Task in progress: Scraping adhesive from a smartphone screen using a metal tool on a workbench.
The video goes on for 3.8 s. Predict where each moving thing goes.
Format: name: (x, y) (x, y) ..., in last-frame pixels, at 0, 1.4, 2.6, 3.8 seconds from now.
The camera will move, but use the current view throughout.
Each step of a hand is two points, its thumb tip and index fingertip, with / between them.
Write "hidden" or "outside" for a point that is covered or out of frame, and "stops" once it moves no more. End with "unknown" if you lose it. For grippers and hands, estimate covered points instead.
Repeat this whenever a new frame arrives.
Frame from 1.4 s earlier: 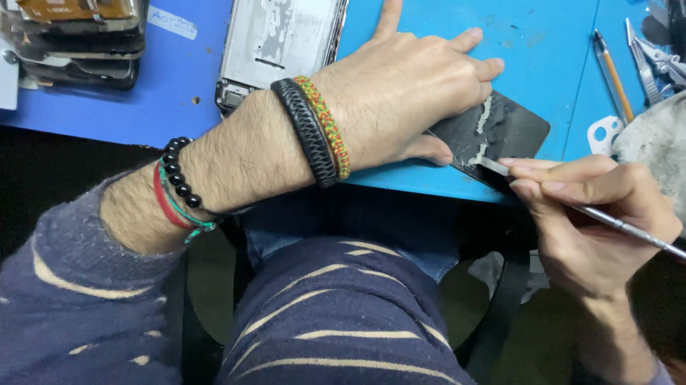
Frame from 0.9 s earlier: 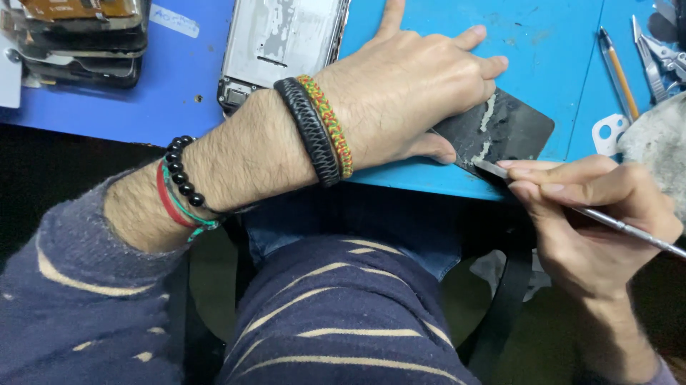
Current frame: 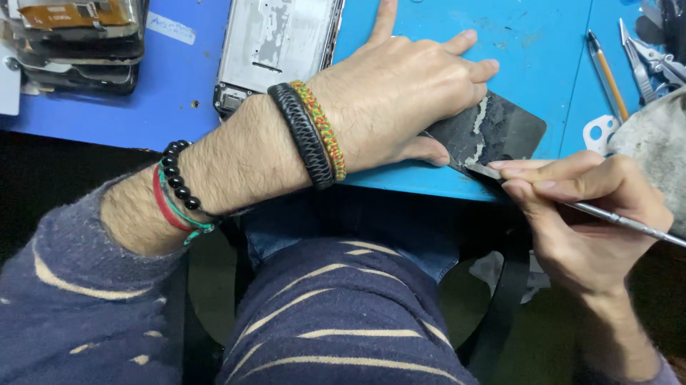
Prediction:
right hand: (517, 175)/(555, 196) (518, 176)/(556, 199) (531, 172)/(576, 186) (523, 178)/(564, 196)

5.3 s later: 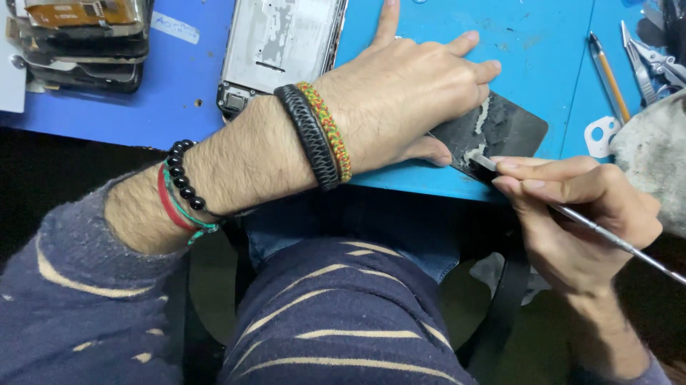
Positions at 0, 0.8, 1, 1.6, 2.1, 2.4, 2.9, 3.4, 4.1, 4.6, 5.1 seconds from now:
metal scraping tool: (595, 228) (607, 222) (595, 228) (593, 226) (594, 232) (592, 231) (588, 232) (594, 233) (607, 212) (603, 218) (601, 225)
left hand: (439, 160)/(481, 86) (438, 158)/(475, 93) (438, 156)/(481, 88) (437, 158)/(478, 87) (438, 159)/(480, 88) (439, 159)/(475, 96) (439, 160)/(477, 89) (439, 159)/(479, 90) (452, 168)/(467, 88) (456, 233)/(468, 165) (433, 188)/(458, 174)
right hand: (505, 173)/(544, 193) (525, 178)/(557, 204) (505, 177)/(546, 197) (507, 179)/(542, 202) (509, 184)/(543, 204) (506, 184)/(543, 198) (502, 184)/(540, 200) (511, 186)/(547, 206) (532, 170)/(571, 187) (535, 177)/(570, 186) (536, 189)/(563, 193)

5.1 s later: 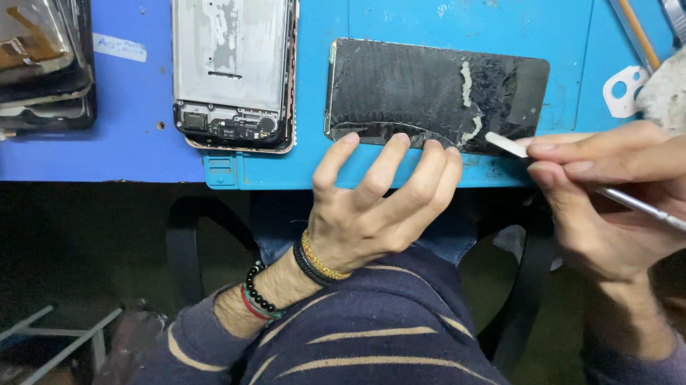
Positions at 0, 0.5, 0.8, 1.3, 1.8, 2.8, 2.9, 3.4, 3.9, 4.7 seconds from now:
metal scraping tool: (632, 203) (607, 217) (615, 223) (624, 229) (613, 221) (629, 217) (620, 213) (637, 219) (626, 248) (645, 223)
cracked black smartphone screen: (436, 97) (431, 99) (435, 102) (436, 103) (432, 99) (433, 98) (433, 96) (437, 101) (455, 124) (445, 102)
left hand: (416, 177)/(444, 159) (429, 175)/(450, 161) (427, 176)/(444, 163) (429, 178)/(446, 167) (429, 175)/(444, 165) (430, 176)/(448, 163) (430, 177)/(446, 161) (433, 176)/(452, 165) (440, 209)/(465, 182) (436, 178)/(455, 155)
right hand: (548, 160)/(583, 165) (509, 162)/(558, 179) (505, 161)/(565, 184) (521, 170)/(581, 182) (504, 164)/(556, 181) (525, 156)/(581, 180) (507, 155)/(567, 176) (527, 157)/(586, 175) (506, 194)/(554, 210) (508, 156)/(562, 180)

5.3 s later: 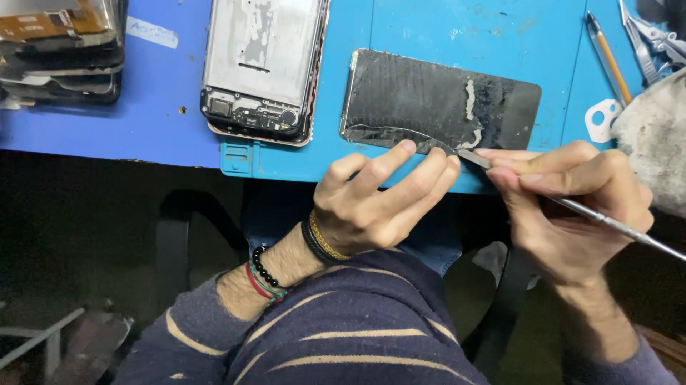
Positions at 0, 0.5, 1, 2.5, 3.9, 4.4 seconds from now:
metal scraping tool: (598, 217) (603, 220) (593, 223) (596, 218) (619, 211) (628, 218)
cracked black smartphone screen: (439, 106) (441, 107) (440, 108) (442, 107) (463, 108) (467, 109)
left hand: (429, 181)/(452, 163) (430, 175)/(446, 166) (430, 177)/(448, 168) (430, 183)/(451, 167) (446, 187)/(469, 164) (451, 185)/(475, 164)
right hand: (499, 164)/(547, 185) (513, 168)/(559, 189) (493, 170)/(539, 188) (496, 170)/(536, 186) (519, 164)/(552, 184) (527, 167)/(556, 189)

